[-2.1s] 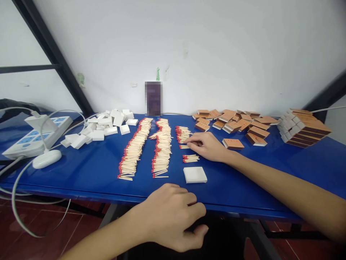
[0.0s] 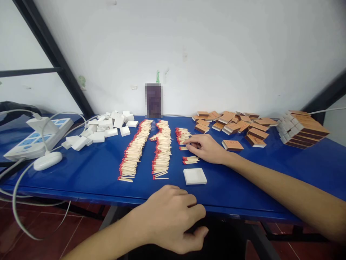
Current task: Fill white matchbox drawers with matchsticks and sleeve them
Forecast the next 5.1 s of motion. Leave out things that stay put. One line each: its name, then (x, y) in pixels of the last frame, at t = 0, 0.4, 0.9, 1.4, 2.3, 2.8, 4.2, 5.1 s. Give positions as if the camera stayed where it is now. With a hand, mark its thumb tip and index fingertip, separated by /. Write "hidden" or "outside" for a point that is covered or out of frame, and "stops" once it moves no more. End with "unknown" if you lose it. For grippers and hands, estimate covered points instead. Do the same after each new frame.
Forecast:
right hand: (188, 145)/(183, 147) (187, 146)/(182, 145) (188, 146)/(181, 144) (188, 147)/(181, 144) (188, 145)/(186, 148) (189, 143)/(190, 146) (193, 140)/(194, 142) (189, 139)/(189, 143)

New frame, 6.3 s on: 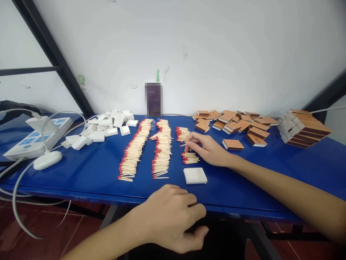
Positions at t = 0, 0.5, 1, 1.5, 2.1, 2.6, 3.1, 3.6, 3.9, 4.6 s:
right hand: (187, 142)/(188, 147) (189, 140)/(189, 145) (192, 140)/(191, 144) (191, 142)/(192, 145) (188, 140)/(184, 138) (187, 139)/(186, 140) (188, 139)/(187, 140) (183, 142)/(185, 146) (186, 141)/(187, 144) (188, 142)/(184, 142)

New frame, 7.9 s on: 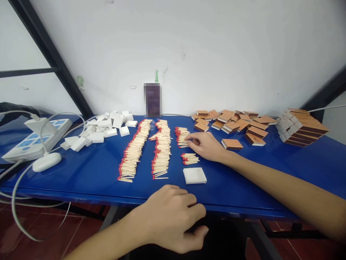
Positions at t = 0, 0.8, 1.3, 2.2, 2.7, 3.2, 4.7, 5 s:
right hand: (188, 142)/(185, 142) (189, 142)/(183, 143) (188, 143)/(183, 142) (188, 144)/(183, 145) (188, 145)/(182, 145) (187, 145)/(182, 145) (186, 147)/(185, 150) (188, 150)/(189, 153)

